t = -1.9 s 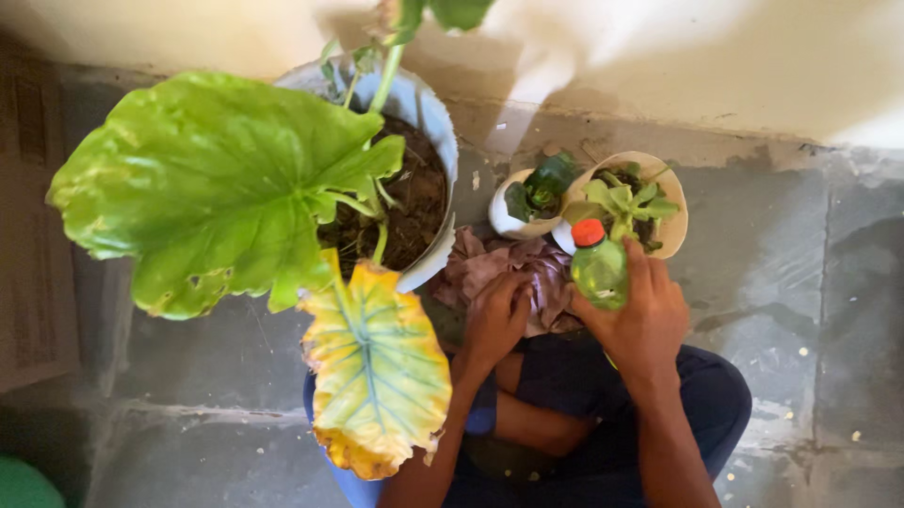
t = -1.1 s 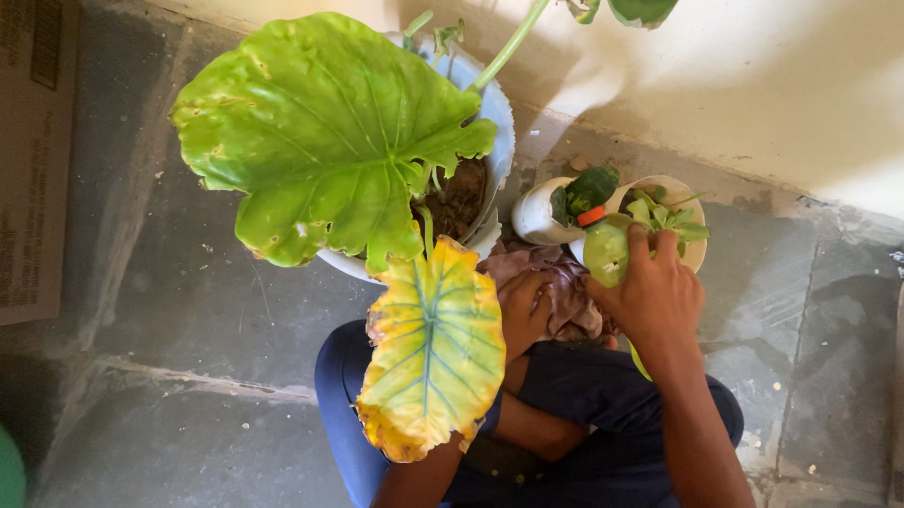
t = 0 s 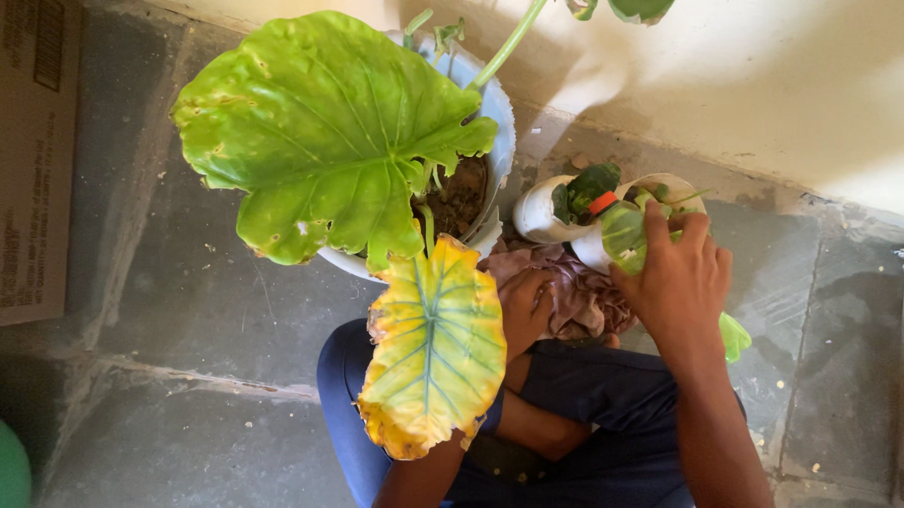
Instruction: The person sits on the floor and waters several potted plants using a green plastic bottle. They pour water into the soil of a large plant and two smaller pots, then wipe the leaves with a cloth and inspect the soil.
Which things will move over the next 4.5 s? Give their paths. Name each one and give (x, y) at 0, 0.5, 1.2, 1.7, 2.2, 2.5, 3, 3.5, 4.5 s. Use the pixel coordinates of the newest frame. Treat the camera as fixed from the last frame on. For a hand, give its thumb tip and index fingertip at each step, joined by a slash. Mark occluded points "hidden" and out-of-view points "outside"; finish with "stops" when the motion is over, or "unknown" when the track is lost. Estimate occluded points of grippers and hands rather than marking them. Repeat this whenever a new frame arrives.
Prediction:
green plastic bottle with red cap: (629, 244) (633, 240) (521, 190) (505, 183) (523, 191) (523, 197) (516, 189) (521, 171) (633, 343)
left hand: (550, 289)/(551, 277) (549, 291)/(550, 277) (468, 299)/(468, 286) (487, 296)/(487, 281) (488, 296)/(488, 282) (488, 298)/(489, 282) (489, 301)/(489, 284) (487, 307)/(488, 289) (532, 294)/(531, 284)
right hand: (615, 271)/(649, 203) (613, 265)/(657, 200) (510, 216)/(498, 108) (492, 210)/(452, 100) (509, 211)/(501, 99) (512, 222)/(472, 113) (506, 213)/(464, 107) (502, 202)/(547, 64) (600, 357)/(636, 316)

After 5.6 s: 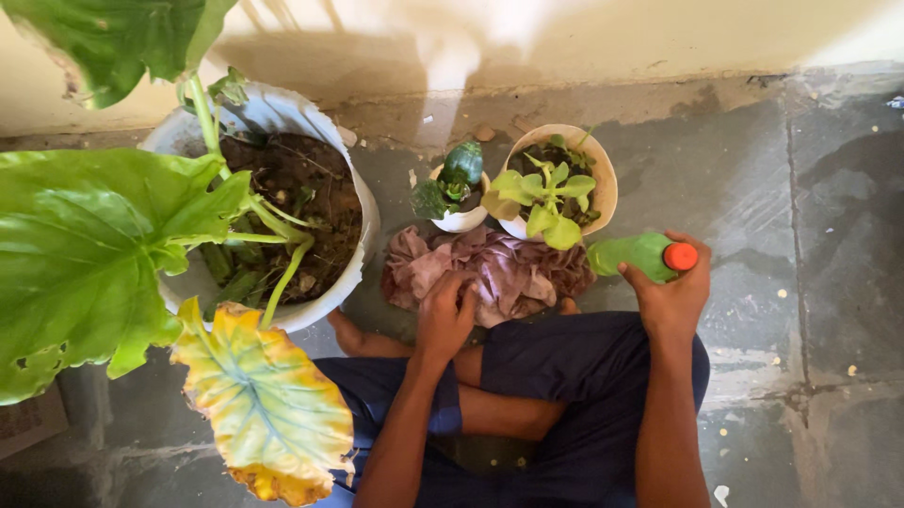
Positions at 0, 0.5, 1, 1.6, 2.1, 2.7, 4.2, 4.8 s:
right hand: (621, 266)/(671, 235) (586, 287)/(590, 287) (592, 230)/(580, 187) (580, 238)/(568, 203) (572, 238)/(575, 207) (571, 233)/(585, 198) stops

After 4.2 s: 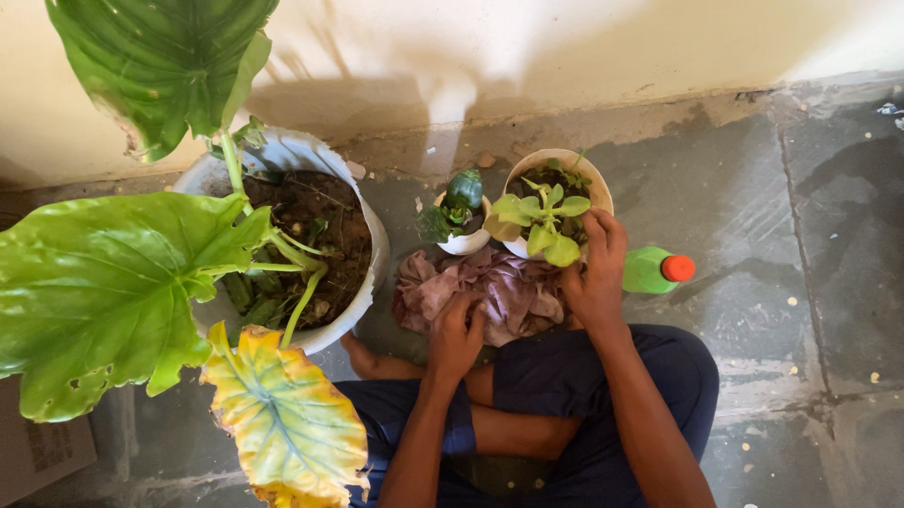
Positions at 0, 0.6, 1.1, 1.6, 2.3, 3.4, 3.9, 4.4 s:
left hand: (480, 306)/(482, 295) (481, 307)/(482, 295) (482, 307)/(483, 296) (482, 306)/(482, 296) (535, 271)/(544, 244) (521, 232)/(534, 205) (523, 232)/(536, 207) (548, 238)/(572, 203)
right hand: (574, 254)/(584, 212) (575, 256)/(590, 214) (573, 254)/(580, 222) (569, 257)/(584, 217) (564, 265)/(559, 249) (556, 266)/(569, 221) (561, 261)/(567, 238) (557, 265)/(589, 208)

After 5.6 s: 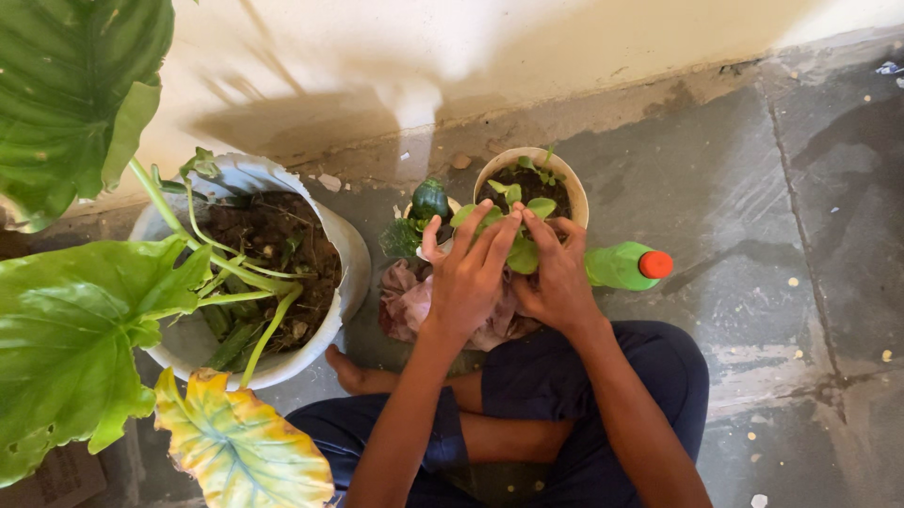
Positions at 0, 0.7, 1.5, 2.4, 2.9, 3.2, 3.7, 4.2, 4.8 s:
left hand: (500, 248)/(515, 211) (505, 264)/(527, 235) (494, 264)/(502, 242) (482, 254)/(486, 227) (476, 256)/(480, 239) (435, 261)/(426, 241) (404, 263)/(388, 238) (402, 278)/(385, 244) (429, 350)/(371, 292)
right hand: (519, 272)/(527, 211) (523, 273)/(529, 216) (531, 262)/(526, 239) (518, 267)/(535, 232) (531, 265)/(549, 239) (502, 296)/(517, 291) (431, 293)/(424, 235) (434, 301)/(421, 241) (434, 317)/(418, 252)

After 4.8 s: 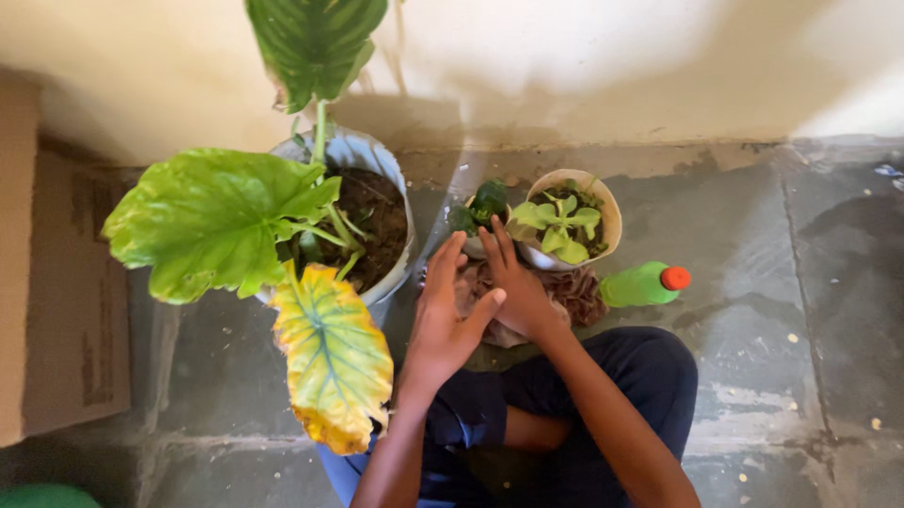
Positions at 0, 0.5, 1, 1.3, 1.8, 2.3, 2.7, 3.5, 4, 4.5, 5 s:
left hand: (494, 295)/(454, 240) (469, 288)/(448, 245) (427, 308)/(417, 287) (392, 323)/(380, 304) (366, 283)/(353, 265) (369, 278)/(358, 262) (370, 276)/(359, 261) (364, 271)/(354, 258) (370, 271)/(360, 258) stops
right hand: (481, 290)/(482, 228) (481, 295)/(476, 249) (397, 265)/(384, 245) (349, 256)/(335, 228) (335, 264)/(341, 209) (337, 262)/(339, 213) (344, 265)/(342, 225) (328, 280)/(318, 241) (334, 273)/(322, 226) (318, 275)/(301, 220) (306, 284)/(293, 220)

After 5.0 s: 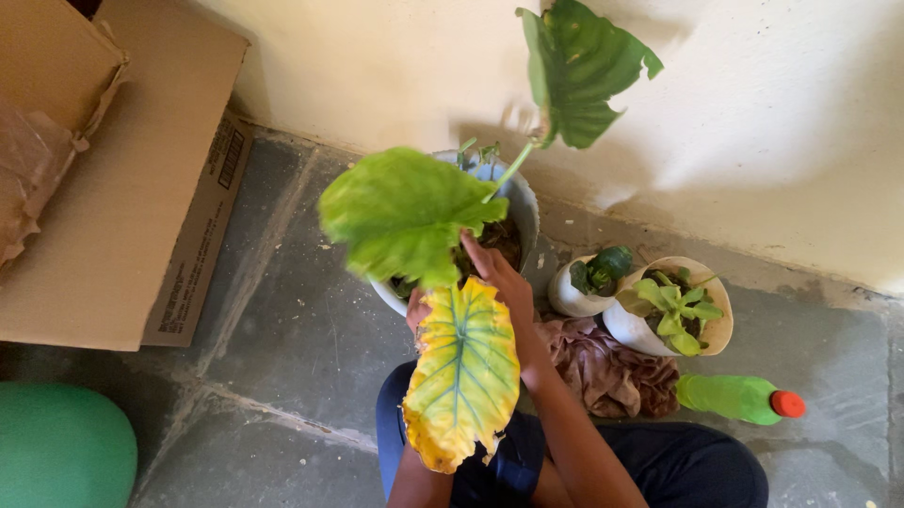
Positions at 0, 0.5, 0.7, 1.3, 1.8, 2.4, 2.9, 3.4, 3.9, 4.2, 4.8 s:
left hand: (476, 291)/(472, 279) (477, 291)/(472, 280) (477, 291)/(472, 280) (476, 290)/(472, 281) (476, 290)/(472, 282) (474, 290)/(470, 283) (469, 290)/(466, 284) (468, 290)/(465, 286) (469, 293)/(466, 290) (470, 297)/(467, 295) (465, 332)/(463, 331)
right hand: (441, 293)/(468, 232) (444, 290)/(460, 229) (444, 288)/(460, 227) (450, 285)/(463, 228) (451, 288)/(459, 234) (459, 284)/(476, 226) (458, 288)/(466, 254) (458, 286)/(465, 254) (462, 307)/(464, 284) (485, 311)/(479, 289) (749, 419)/(757, 409)

